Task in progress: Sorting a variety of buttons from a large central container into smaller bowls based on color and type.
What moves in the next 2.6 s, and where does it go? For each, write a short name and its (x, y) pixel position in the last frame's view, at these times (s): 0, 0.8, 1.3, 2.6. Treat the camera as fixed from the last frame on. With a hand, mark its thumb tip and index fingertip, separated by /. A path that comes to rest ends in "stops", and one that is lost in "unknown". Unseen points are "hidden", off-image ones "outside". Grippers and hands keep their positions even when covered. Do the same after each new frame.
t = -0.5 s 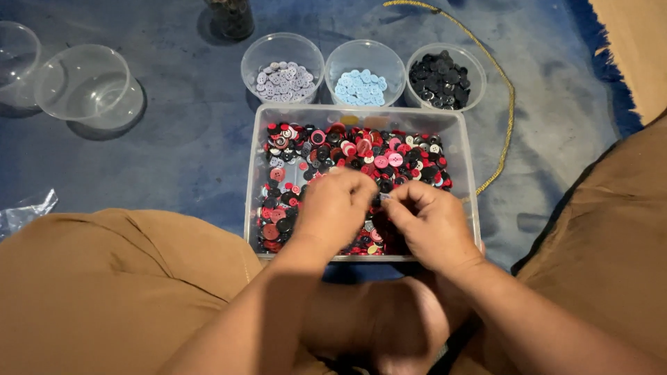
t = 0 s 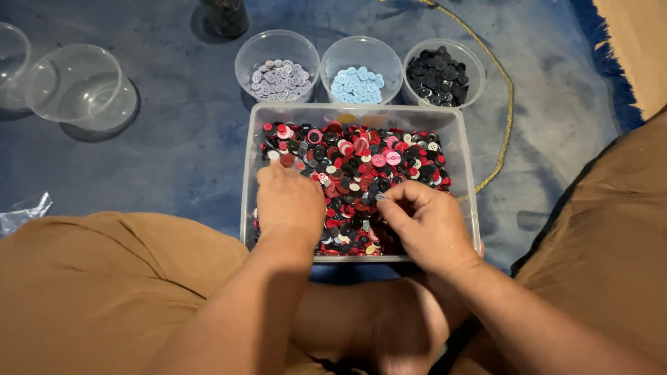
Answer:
left hand: (308, 185)/(297, 188) (295, 182)/(292, 193) (342, 183)/(344, 173) (340, 192)/(347, 191)
right hand: (385, 209)/(378, 208) (336, 126)/(336, 130) (347, 195)/(345, 186) (359, 192)/(354, 195)

